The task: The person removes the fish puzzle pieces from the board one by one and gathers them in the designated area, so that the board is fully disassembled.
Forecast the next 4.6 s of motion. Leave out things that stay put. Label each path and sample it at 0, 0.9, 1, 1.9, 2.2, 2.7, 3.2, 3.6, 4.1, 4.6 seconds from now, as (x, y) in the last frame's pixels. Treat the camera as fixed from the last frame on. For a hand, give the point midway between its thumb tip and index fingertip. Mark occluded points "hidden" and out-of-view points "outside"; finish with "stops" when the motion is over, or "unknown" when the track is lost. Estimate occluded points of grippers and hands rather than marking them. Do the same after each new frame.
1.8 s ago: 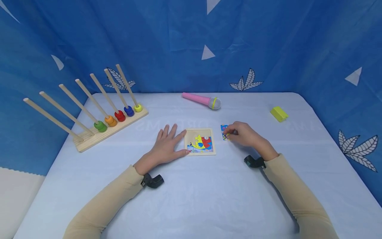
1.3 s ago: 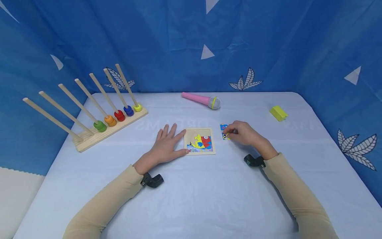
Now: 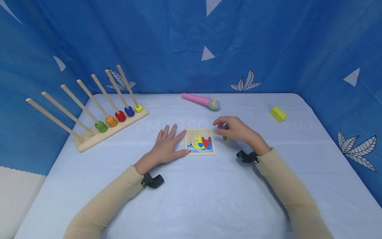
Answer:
yellow fish body puzzle piece: (199, 141) (199, 141) (199, 141) (199, 140) (199, 140) (198, 139) (200, 137) (221, 131) (237, 133) (235, 133)
right hand: (214, 130) (195, 140) (195, 141) (195, 143) (195, 144) (195, 143) (197, 137) (220, 130) (240, 132) (238, 133)

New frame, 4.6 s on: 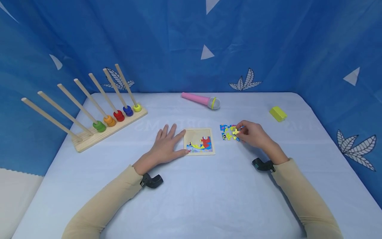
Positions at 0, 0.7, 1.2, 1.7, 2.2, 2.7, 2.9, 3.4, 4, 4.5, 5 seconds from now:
right hand: (237, 133) (236, 135) (237, 135) (237, 135) (235, 132) (207, 136) (203, 140) stops

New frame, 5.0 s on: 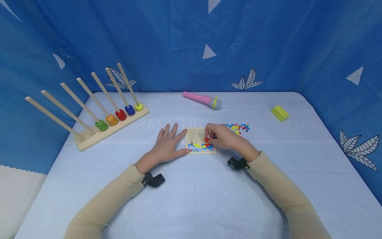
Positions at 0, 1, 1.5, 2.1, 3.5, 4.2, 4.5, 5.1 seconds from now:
red fish tail puzzle piece: (209, 138) (246, 131) (246, 134) stops
right hand: (206, 141) (249, 131) (248, 133) (246, 134) (246, 134) (243, 131) (220, 131) (190, 144)

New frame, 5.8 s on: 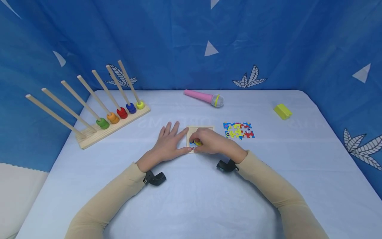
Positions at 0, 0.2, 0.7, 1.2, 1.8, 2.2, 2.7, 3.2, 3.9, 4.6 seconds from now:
light blue corner puzzle piece: (193, 145) (193, 145) (193, 143) (198, 136) (231, 140) (230, 143) stops
right hand: (191, 148) (191, 148) (191, 146) (196, 138) (230, 141) (232, 144) (233, 145) (232, 145) (232, 144) (229, 141)

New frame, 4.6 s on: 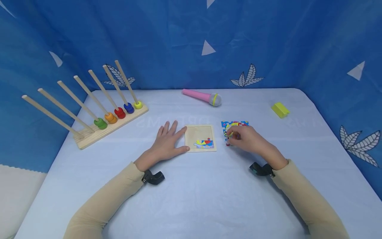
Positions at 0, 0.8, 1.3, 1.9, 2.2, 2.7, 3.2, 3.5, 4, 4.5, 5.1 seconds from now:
yellow and blue edge puzzle piece: (201, 144) (200, 143) (200, 143) (198, 143) (199, 142) (221, 137) (239, 138) stops
right hand: (227, 140) (197, 146) (197, 147) (196, 145) (197, 143) (221, 137) (240, 139) stops

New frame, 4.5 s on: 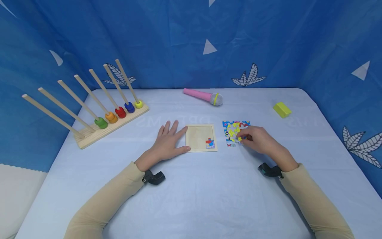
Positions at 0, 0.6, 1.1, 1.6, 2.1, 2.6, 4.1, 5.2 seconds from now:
red and blue corner puzzle piece: (209, 143) (209, 143) (209, 143) (209, 143) (209, 143) (209, 143) (210, 142) (226, 132)
right hand: (240, 141) (240, 142) (239, 143) (239, 143) (239, 143) (232, 135) (207, 148) (224, 135)

